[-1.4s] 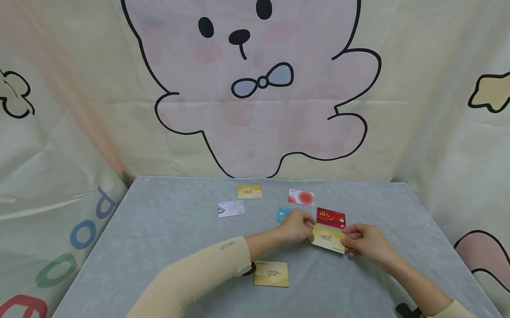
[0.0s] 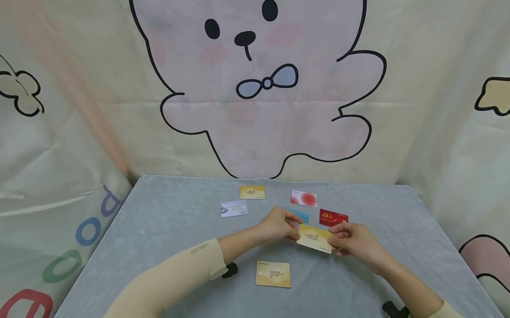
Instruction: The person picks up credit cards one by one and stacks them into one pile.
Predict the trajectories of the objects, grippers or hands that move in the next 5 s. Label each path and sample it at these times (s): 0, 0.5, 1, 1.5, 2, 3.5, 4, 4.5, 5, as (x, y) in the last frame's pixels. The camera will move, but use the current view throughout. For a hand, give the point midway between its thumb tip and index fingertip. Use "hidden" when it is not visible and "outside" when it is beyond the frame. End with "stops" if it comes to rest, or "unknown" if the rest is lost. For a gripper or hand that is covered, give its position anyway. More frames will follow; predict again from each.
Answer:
gold credit card: (315, 238) (305, 238) (298, 240) (290, 242) (282, 249) (273, 270) (272, 271) stops
left hand: (306, 233) (296, 233) (289, 235) (280, 238) (274, 246) (264, 267) (264, 271) stops
right hand: (332, 238) (323, 236) (314, 237) (306, 240) (299, 247) (288, 268) stops

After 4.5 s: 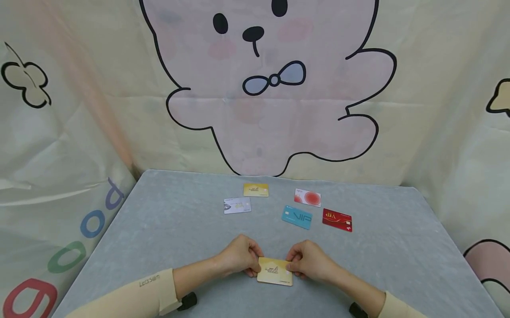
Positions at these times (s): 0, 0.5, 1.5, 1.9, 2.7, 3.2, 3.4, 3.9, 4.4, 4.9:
left hand: (266, 270) (264, 270) (264, 269) (262, 253) (273, 219) (278, 210) (280, 208) (286, 208) (292, 208) (291, 211)
right hand: (290, 270) (290, 270) (290, 269) (299, 255) (317, 230) (321, 220) (321, 218) (319, 216) (315, 219) (313, 220)

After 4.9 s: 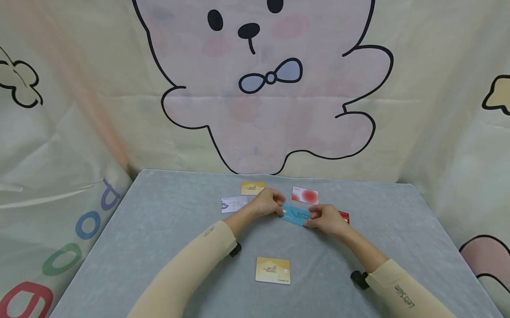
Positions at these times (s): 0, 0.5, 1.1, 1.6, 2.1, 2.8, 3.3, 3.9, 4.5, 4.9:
blue VIP card: (295, 215) (295, 215) (296, 215) (295, 214) (293, 217) (291, 219) (289, 223) (284, 228) (280, 236) (278, 242)
left hand: (288, 209) (288, 211) (288, 211) (288, 210) (287, 211) (285, 213) (282, 216) (277, 222) (271, 230) (269, 238)
right hand: (311, 218) (311, 220) (311, 221) (311, 220) (311, 219) (308, 219) (305, 221) (300, 226) (295, 233) (294, 240)

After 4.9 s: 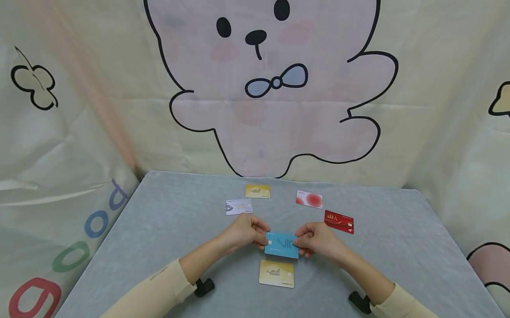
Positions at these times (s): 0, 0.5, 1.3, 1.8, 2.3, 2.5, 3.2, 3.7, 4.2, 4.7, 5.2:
blue VIP card: (282, 245) (280, 253) (277, 262) (277, 268) (276, 271) stops
left hand: (273, 240) (272, 247) (269, 256) (267, 263) (267, 267) stops
right hand: (297, 243) (295, 251) (293, 261) (291, 266) stops

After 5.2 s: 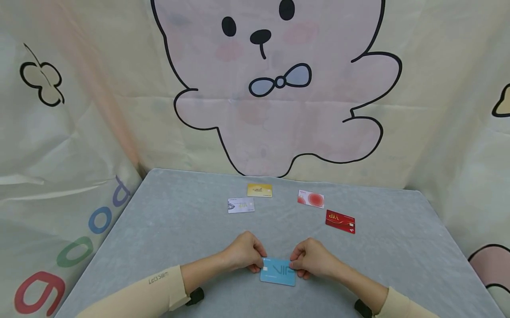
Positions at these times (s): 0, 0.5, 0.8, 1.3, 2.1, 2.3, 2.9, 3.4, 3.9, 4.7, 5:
left hand: (267, 267) (259, 256) (253, 244) (238, 224) (230, 209) (229, 207) (229, 203) (232, 205) stops
right hand: (294, 269) (295, 249) (293, 237) (282, 220) (270, 206) (266, 204) (258, 202) (257, 203) stops

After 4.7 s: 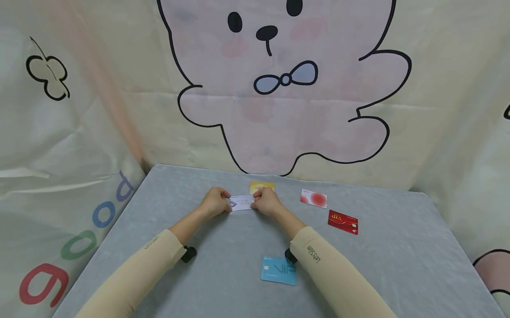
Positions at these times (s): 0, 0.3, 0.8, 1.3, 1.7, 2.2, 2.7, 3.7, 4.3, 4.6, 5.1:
pale lavender VIP card: (241, 202) (242, 203) (243, 203) (244, 202) (248, 202) (251, 207) (258, 215) (270, 230) (274, 237) (276, 244) (279, 253)
left hand: (234, 205) (233, 205) (232, 205) (234, 202) (237, 203) (242, 207) (249, 214) (260, 228) (264, 235) (266, 241) (269, 251)
right hand: (255, 203) (256, 202) (257, 201) (258, 200) (261, 199) (266, 204) (274, 213) (286, 229) (290, 236) (292, 242) (294, 250)

